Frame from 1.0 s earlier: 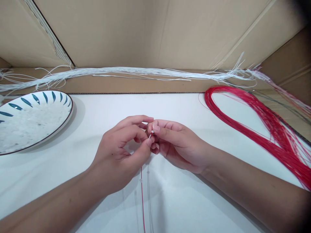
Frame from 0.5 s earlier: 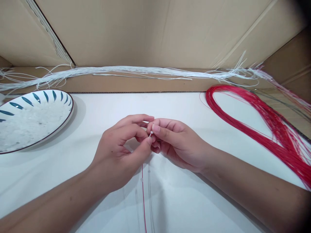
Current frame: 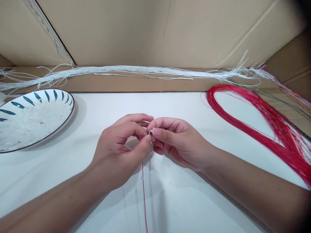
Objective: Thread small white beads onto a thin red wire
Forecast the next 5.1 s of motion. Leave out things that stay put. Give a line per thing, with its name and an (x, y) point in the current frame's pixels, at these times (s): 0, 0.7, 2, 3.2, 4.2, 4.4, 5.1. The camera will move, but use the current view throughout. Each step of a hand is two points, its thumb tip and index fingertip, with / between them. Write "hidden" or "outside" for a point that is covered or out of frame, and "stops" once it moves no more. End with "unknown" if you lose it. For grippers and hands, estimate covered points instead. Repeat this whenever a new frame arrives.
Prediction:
thin red wire: (144, 188) (145, 188) (144, 187) (142, 188) (146, 186) (149, 184) (145, 183)
left hand: (150, 136)/(149, 147) (152, 135)/(152, 146) (152, 136)/(152, 149) (153, 137)/(152, 150) (154, 134)/(155, 145) (155, 132)/(156, 144) (154, 135)/(151, 148)
right hand: (149, 129)/(151, 134) (151, 128)/(151, 132) (151, 132)/(155, 136) (149, 134)/(155, 137) (150, 133)/(152, 136) (153, 130)/(152, 134) (151, 135)/(153, 140)

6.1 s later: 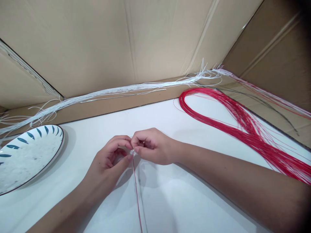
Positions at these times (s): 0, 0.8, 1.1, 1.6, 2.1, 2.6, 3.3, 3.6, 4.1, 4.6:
thin red wire: (136, 188) (137, 185) (132, 189) (135, 188) (129, 189) (129, 190) (128, 190) (133, 188) (125, 190) (125, 192)
left hand: (134, 152)/(135, 152) (139, 158)/(138, 167) (133, 148)/(134, 159) (131, 146)/(138, 156) (132, 147)/(132, 154) (133, 150)/(132, 157) (134, 149)/(132, 156) (134, 146)/(136, 151) (131, 147)/(132, 153) (133, 149)/(132, 158)
right hand: (137, 153)/(139, 153) (133, 143)/(139, 143) (131, 150)/(136, 150) (128, 146)/(134, 150) (125, 146)/(129, 147) (122, 151)/(132, 151) (124, 152)/(133, 150) (124, 149)/(133, 149) (122, 148)/(130, 148) (123, 152)/(133, 150)

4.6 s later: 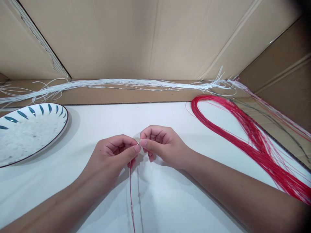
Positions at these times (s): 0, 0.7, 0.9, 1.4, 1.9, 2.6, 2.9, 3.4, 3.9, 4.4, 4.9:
thin red wire: (131, 189) (133, 190) (133, 191) (134, 190) (134, 189) (135, 188) (136, 189) (137, 190) (137, 190) (136, 192) (136, 193)
small white bead: hidden hidden hidden hidden hidden (147, 139) (147, 138) (145, 139) (144, 140) (141, 143) (142, 143)
left hand: (142, 145)/(139, 154) (140, 144)/(138, 151) (139, 143)/(138, 149) (140, 142)/(139, 148) (140, 144)/(140, 152) (142, 147)/(140, 159) (143, 148)/(142, 158) (144, 148)/(144, 157) (143, 147)/(144, 155) (142, 148)/(143, 156) (144, 148)/(146, 156)
right hand: (134, 146)/(142, 146) (158, 129)/(155, 129) (162, 138)/(155, 134) (160, 135)/(155, 136) (157, 135)/(157, 135) (146, 139)/(145, 139) (146, 138)/(146, 138) (145, 139)/(146, 139) (144, 141)/(144, 140) (141, 144)/(142, 141) (141, 144)/(143, 140)

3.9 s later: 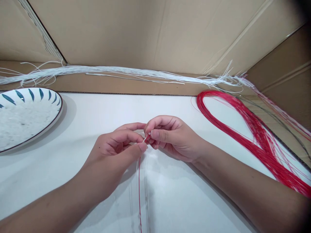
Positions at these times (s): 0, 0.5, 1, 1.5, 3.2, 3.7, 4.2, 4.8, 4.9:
thin red wire: (139, 188) (138, 190) (138, 191) (137, 194) (136, 188) (137, 188) (133, 182) (129, 174) (128, 174)
left hand: (147, 141)/(148, 150) (146, 142)/(146, 151) (147, 142)/(150, 151) (145, 143)/(150, 150) (139, 139)/(140, 147) (134, 114)/(141, 119) unknown
right hand: (149, 134)/(150, 133) (145, 138)/(146, 135) (145, 138)/(147, 133) (146, 140)/(149, 135) unknown

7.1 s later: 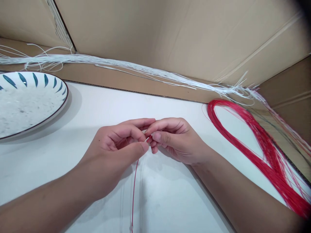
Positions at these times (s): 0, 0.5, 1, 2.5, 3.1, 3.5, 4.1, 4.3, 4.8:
thin red wire: (134, 188) (137, 190) (135, 194) (140, 191) (148, 188) (148, 188) (150, 186) (149, 189) (142, 187)
left hand: (150, 139)/(150, 152) (149, 138)/(150, 151) (147, 142)/(149, 151) (151, 140)/(153, 149) (154, 138)/(154, 143) (157, 136)/(153, 143) (158, 147)/(156, 140) (157, 134)/(152, 147) (155, 136)/(147, 147)
right hand: (152, 135)/(148, 134) (149, 135)/(146, 134) (149, 138)/(151, 131) (149, 137)/(149, 117) (150, 133)/(149, 112) (149, 134)/(150, 115) (153, 136)/(158, 118) (155, 132)/(156, 113) (173, 133)/(163, 129)

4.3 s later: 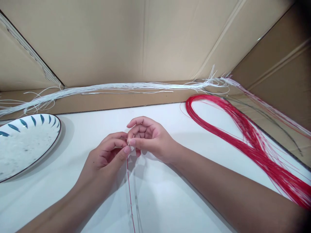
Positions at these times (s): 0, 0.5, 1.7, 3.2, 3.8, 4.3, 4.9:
left hand: (133, 144)/(134, 155) (133, 146)/(130, 156) (130, 146)/(131, 157) (129, 147)/(129, 159) stops
right hand: (128, 144)/(130, 127) (156, 137)/(148, 136) (144, 135)/(147, 136) (127, 142)/(126, 143) (127, 143)/(127, 143) (127, 146)/(125, 145) (128, 146)/(127, 143)

